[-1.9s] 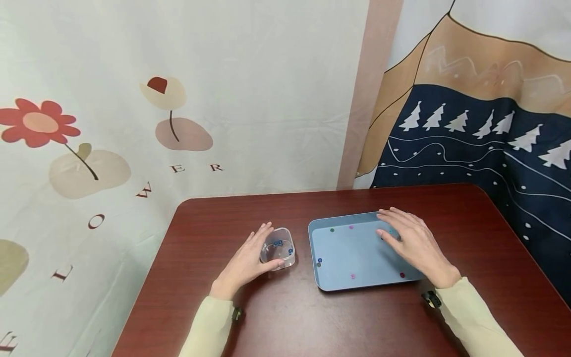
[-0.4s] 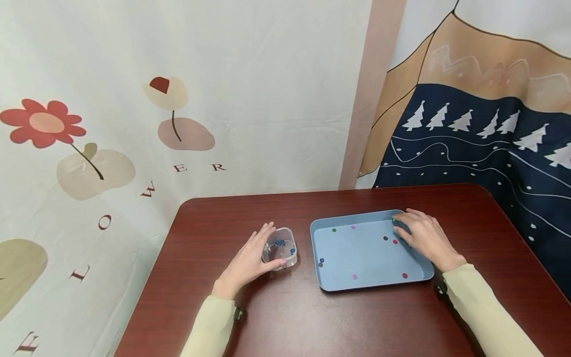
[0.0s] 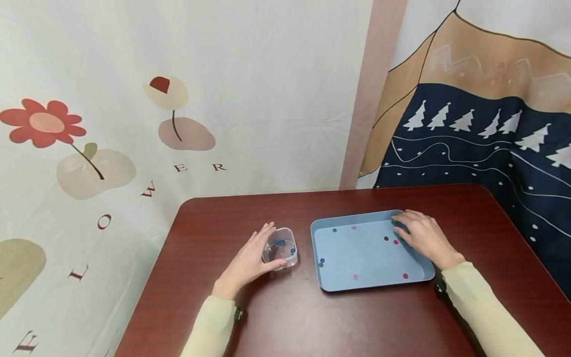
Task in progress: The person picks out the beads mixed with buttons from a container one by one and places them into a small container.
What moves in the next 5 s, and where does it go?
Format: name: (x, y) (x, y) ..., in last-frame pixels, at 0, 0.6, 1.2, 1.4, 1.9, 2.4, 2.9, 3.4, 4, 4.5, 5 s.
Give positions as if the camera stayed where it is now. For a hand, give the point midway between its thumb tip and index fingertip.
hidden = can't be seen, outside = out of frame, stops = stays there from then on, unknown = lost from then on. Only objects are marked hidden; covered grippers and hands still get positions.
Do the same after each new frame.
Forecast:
yellow-green glass bead: (395, 221) (394, 223) (391, 226) (391, 228) (394, 232) (398, 229) (398, 228) (378, 230) (340, 234) (312, 234) (294, 239)
right hand: (388, 225) (387, 227) (386, 231) (385, 233) (387, 235) (392, 231) (391, 232) (371, 233) (332, 237) (303, 237) (285, 241)

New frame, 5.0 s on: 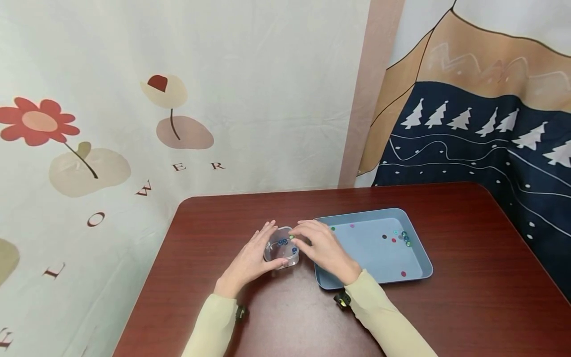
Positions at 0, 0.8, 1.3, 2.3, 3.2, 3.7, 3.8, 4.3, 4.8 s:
yellow-green glass bead: (292, 237) (288, 239) (272, 249) stops
right hand: (283, 240) (279, 239) (281, 239) (340, 239) (384, 243) (391, 244) (392, 244) (396, 245) (397, 247)

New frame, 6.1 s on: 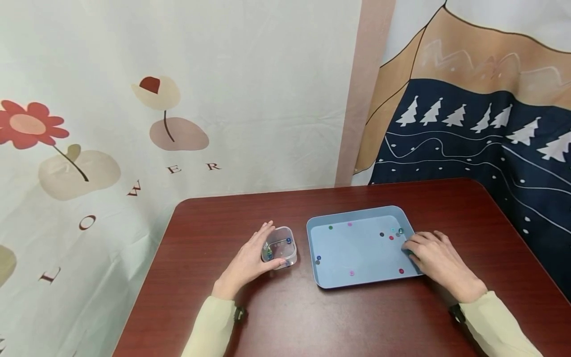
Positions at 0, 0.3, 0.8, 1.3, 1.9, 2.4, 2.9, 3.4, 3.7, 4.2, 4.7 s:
green glass bead: (405, 250) (405, 248) (409, 239) (400, 233) (363, 229) (325, 230) (294, 237) (286, 239) (285, 240) (290, 249) (290, 249)
right hand: (401, 253) (400, 252) (404, 243) (392, 236) (357, 231) (317, 233) (285, 239) (277, 241) (277, 242) (277, 243) (286, 242)

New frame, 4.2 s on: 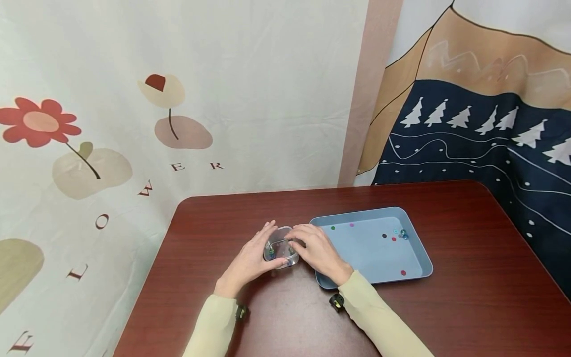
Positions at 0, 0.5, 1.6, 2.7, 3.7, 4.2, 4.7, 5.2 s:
right hand: (279, 242) (288, 241) (347, 237) (387, 239) (396, 242) stops

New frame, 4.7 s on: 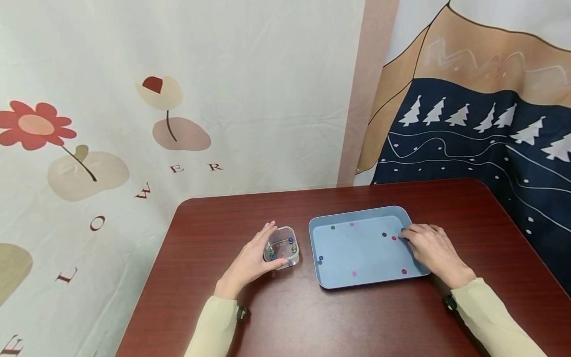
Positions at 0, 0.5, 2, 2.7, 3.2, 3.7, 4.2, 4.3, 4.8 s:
blue glass bead: (402, 236) (404, 236) (352, 228) (311, 230) (292, 236) (290, 239) (290, 241) (290, 241) hidden
right hand: (398, 240) (398, 237) (345, 229) (301, 232) (283, 237) stops

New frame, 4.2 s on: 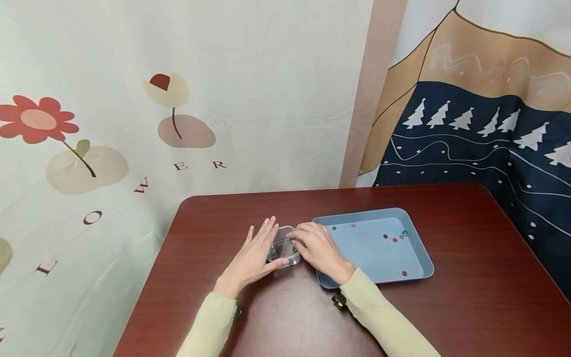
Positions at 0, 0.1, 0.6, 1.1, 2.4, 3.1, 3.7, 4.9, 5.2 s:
right hand: (282, 240) (282, 240) (283, 239) (312, 237) (389, 235) (395, 237) (398, 237) (401, 235) (402, 234)

